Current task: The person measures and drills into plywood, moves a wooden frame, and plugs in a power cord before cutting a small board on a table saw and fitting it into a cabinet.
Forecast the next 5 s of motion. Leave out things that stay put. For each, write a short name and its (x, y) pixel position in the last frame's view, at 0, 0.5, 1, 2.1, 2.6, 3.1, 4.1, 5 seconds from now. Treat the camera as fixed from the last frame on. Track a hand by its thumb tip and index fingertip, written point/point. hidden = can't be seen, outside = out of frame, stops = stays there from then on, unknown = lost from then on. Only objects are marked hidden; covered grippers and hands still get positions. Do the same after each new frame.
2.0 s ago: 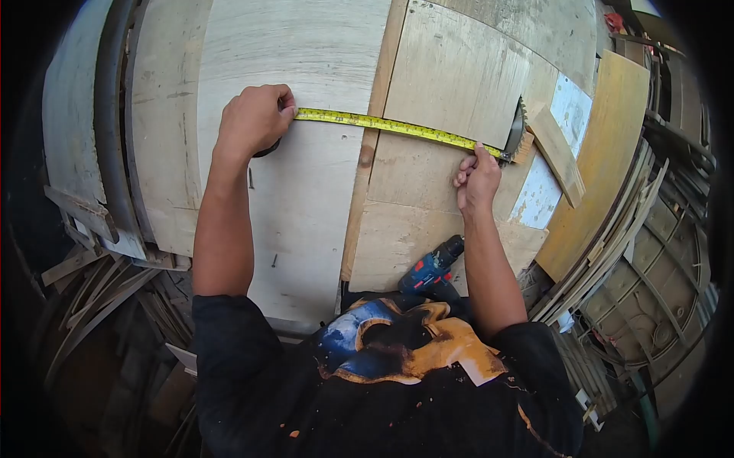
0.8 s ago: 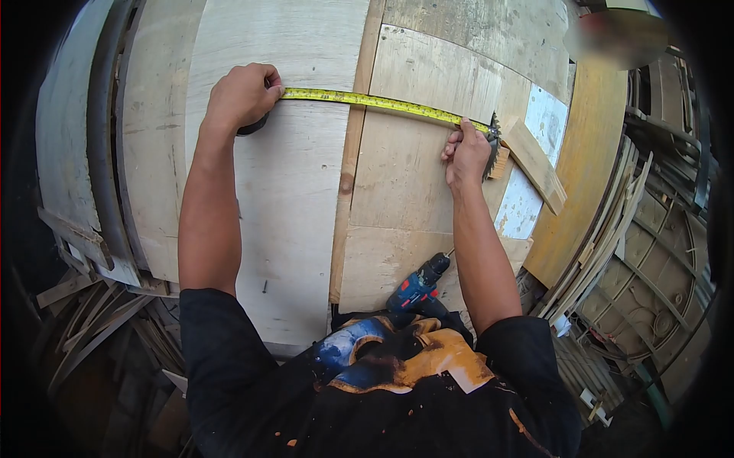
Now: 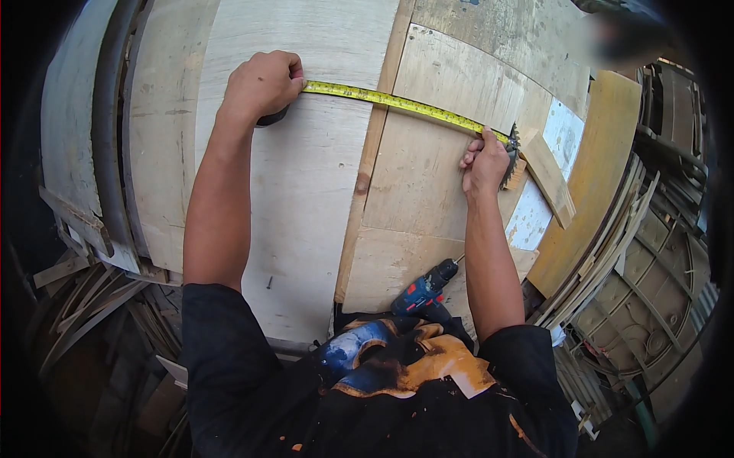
tape measure with black case: (275, 105) (276, 105) (260, 148) (269, 162) (264, 115) (274, 107) (269, 110) (163, 204)
left hand: (292, 79)/(291, 79) (296, 80)/(288, 79) (284, 125)/(275, 124) (285, 139)/(281, 139) (291, 92)/(282, 92) (294, 80)/(290, 81) (291, 84)/(286, 83) (172, 210)/(166, 206)
right hand: (488, 128)/(481, 142) (488, 128)/(481, 142) (471, 166)/(463, 180) (471, 175)/(464, 183) (482, 136)/(474, 148) (486, 130)/(479, 143) (491, 133)/(483, 142) (435, 315)/(461, 289)

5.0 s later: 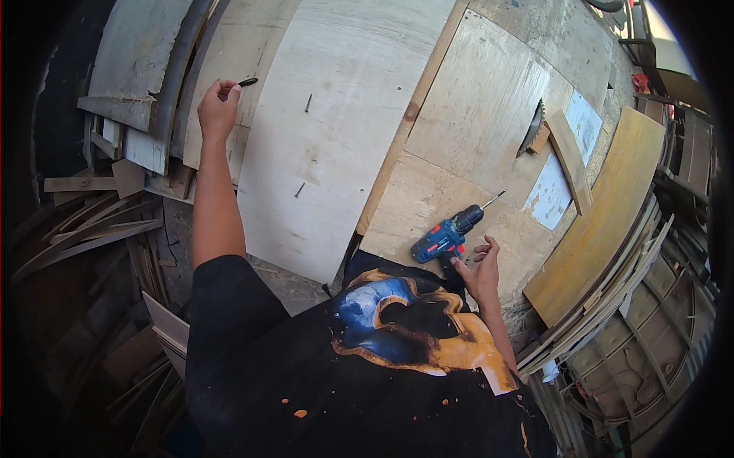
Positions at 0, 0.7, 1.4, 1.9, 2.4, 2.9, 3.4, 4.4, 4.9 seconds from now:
blue cordless drill: (445, 238) (455, 284) (461, 387) (369, 408) (368, 421) (350, 429) (315, 375) (354, 328) (355, 292)
dark screw: (299, 190) (300, 187) (309, 193) hidden hidden hidden (365, 324) (367, 228) (356, 199)
left hand: (239, 89)/(233, 88) (294, 189)/(290, 187) (307, 204)/(302, 200) (383, 348)/(388, 340) (418, 392)/(422, 394) (419, 403)/(426, 395) (352, 359)/(365, 354) (401, 146)/(399, 139) (400, 150)/(403, 137)
right hand: (456, 260)/(485, 237) (449, 310)/(474, 308) (436, 405)/(454, 400) (341, 422)/(385, 424) (340, 432)/(378, 435) (326, 432)/(356, 447) (295, 387)/(330, 392) (321, 336)/(373, 318) (320, 297)/(373, 270)

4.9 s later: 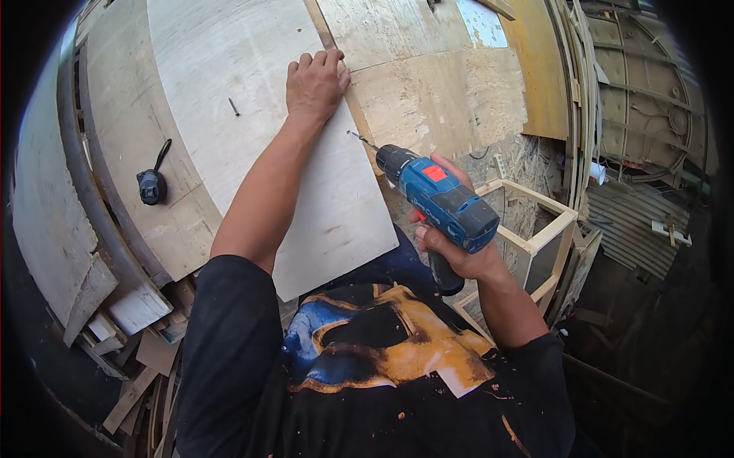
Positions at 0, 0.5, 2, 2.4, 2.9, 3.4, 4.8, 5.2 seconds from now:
tape measure with black case: (151, 187) (151, 187) (151, 187) (151, 187) (151, 187) (150, 189) (304, 39) (174, 68)
blue cordless drill: (440, 200) (420, 184) (361, 152) (367, 157) (512, 132) (487, 99) (466, 32) (466, 32)
left hand: (346, 70)/(338, 59) (345, 70)/(338, 57) (340, 71)/(334, 61) (341, 70)/(333, 62) (312, 68)/(305, 63) (164, 183)/(141, 189) (345, 16)/outside (194, 58)/(190, 64)
right hand: (421, 232)/(438, 159) (405, 220)/(418, 148) (384, 188)/(356, 118) (389, 186)/(351, 125) (509, 156)/(496, 112) (497, 118)/(478, 92) (327, 16)/(330, 19) outside

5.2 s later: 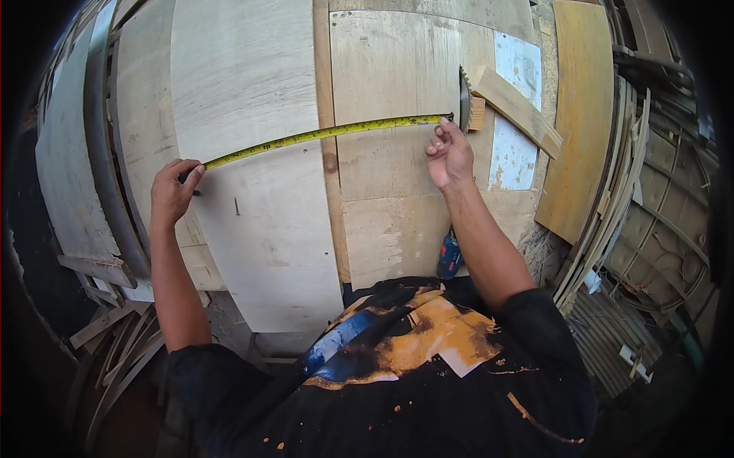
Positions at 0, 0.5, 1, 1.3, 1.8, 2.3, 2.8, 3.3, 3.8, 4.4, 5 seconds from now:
tape measure with black case: (186, 175) (212, 148) (218, 144) (219, 145) (218, 148) (219, 146) (220, 145) (223, 147) (212, 125) (212, 102) (211, 101)
left hand: (204, 167)/(201, 165) (226, 141)/(222, 142) stops
right hand: (443, 119)/(444, 125) (437, 123)/(434, 132) (440, 123)/(437, 131) (440, 123)/(437, 129) (440, 122)/(439, 129) (440, 124)/(436, 129) (439, 123)/(436, 127) (439, 122)/(437, 128) (436, 101)/(431, 109) (436, 79)/(431, 85) (435, 80)/(431, 85)

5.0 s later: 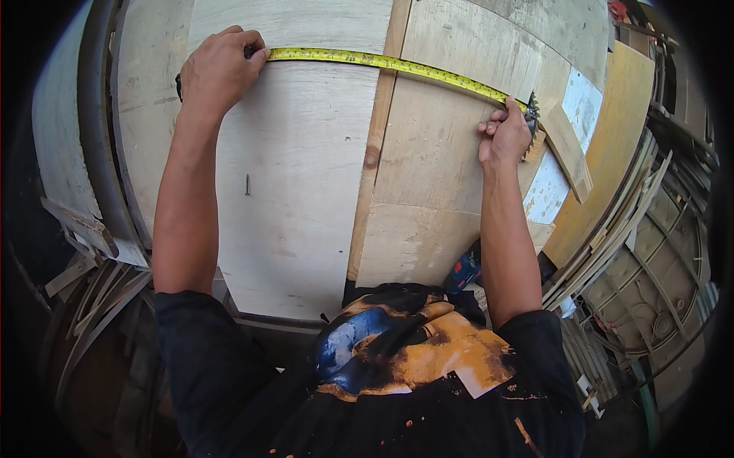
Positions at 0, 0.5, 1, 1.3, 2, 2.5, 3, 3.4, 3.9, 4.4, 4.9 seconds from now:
tape measure with black case: (247, 54) (247, 55) (246, 57) (246, 57) (243, 58) (146, 161) (156, 193) stops
blue cordless drill: (464, 269) (464, 269) (464, 269) (464, 269) (464, 269) (464, 269) (470, 271) (483, 282) (519, 299) (527, 283) (673, 130)
dark screw: (248, 184) (248, 184) (248, 184) (248, 184) (248, 184) (248, 184) (253, 181) (342, 167) (374, 129) (391, 114) outside
left hand: (262, 48)/(254, 50) (262, 49)/(255, 52) (262, 50)/(255, 51) (261, 49)/(254, 50) (261, 53)/(255, 53) (155, 151)/(149, 149) (251, 194)/(243, 193) (329, 183)/(332, 172) (346, 127)/(357, 124) (358, 102)/(372, 102) (406, 40)/(391, 15)
right hand: (510, 101)/(503, 103) (442, 11)/(443, 8) outside outside outside (490, 247)/(500, 227) (471, 298)/(484, 270) (472, 304)/(503, 270) (483, 347)/(543, 249) (492, 323)/(551, 234) (651, 185)/(640, 78)

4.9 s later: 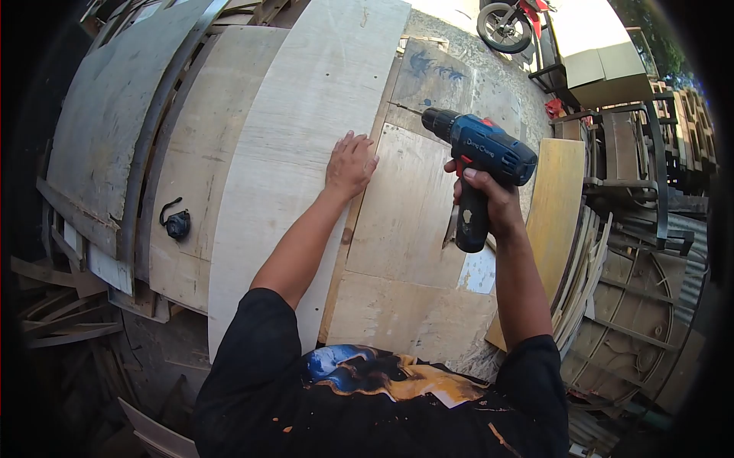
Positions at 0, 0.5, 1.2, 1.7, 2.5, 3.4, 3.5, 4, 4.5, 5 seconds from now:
blue cordless drill: (482, 151) (443, 55) (409, 44) (400, 47) (396, 54) (387, 49) (371, 73) (246, 242) (212, 216) (255, 291)
dark screw: (393, 104) (379, 69) (374, 70) (375, 71) (375, 73) (375, 75) hidden hidden hidden hidden
short wooden plank: (491, 230) (491, 230) (491, 230) (491, 230) (491, 230) (491, 230) (491, 230) (486, 225) (469, 276) (479, 346)
small wooden block: (461, 227) (461, 227) (461, 227) (461, 227) (461, 227) (461, 227) (461, 227) (461, 227) (461, 227) (448, 274)
left hand: (376, 157)/(369, 142) (380, 164)/(371, 143) (378, 165)/(370, 143) (377, 165)/(370, 142) (376, 166)/(370, 143) (376, 164)/(371, 144) (376, 160)/(367, 140) (226, 202)/(245, 207) (222, 177)/(203, 172) (454, 297)/(462, 277)
right hand: (470, 172)/(469, 142) (435, 69)/(431, 69) (401, 52)/(403, 58) (393, 52)/(396, 56) (389, 60)/(390, 62) (383, 73)/(381, 66) (375, 93)/(374, 57) (490, 221)/(502, 198) (478, 314)/(495, 293) (477, 367)/(498, 357)

